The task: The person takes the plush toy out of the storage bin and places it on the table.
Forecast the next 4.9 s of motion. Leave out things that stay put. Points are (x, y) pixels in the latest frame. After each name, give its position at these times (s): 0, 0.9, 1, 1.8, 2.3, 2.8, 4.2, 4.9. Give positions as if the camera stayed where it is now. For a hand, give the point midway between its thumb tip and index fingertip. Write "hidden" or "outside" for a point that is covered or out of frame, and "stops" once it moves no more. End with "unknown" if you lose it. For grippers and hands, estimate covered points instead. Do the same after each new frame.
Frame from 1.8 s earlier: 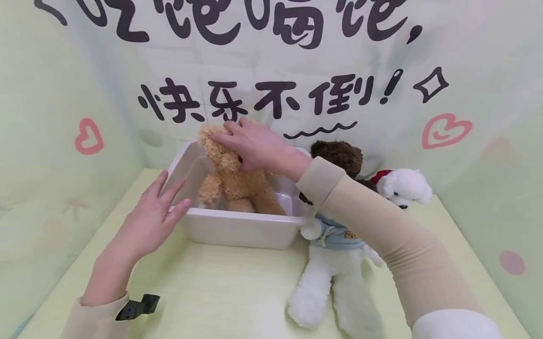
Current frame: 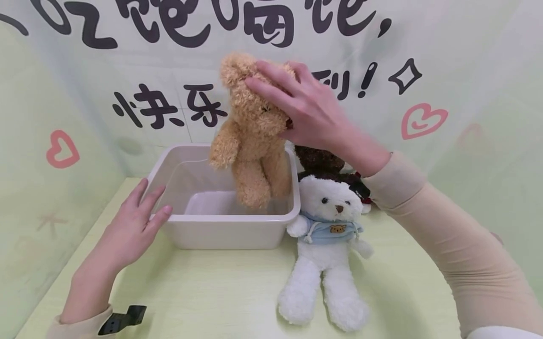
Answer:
tan teddy bear: (257, 135) (329, 88) (340, 89) (410, 120) (425, 154) (428, 182) (410, 242) (399, 246)
right hand: (252, 109) (339, 57) (350, 60) (425, 102) (443, 135) (438, 158) (398, 210) (388, 215)

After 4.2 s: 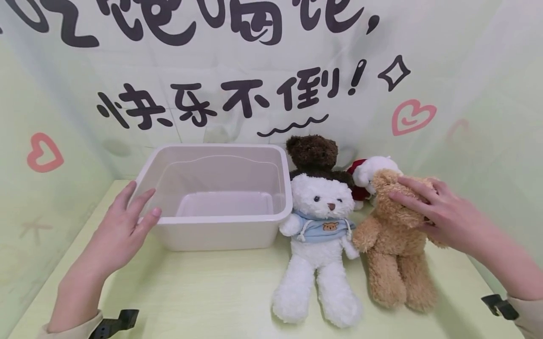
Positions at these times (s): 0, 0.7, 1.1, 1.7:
tan teddy bear: (400, 238) (389, 243) stops
right hand: (388, 208) (379, 212) (377, 207) (372, 207)

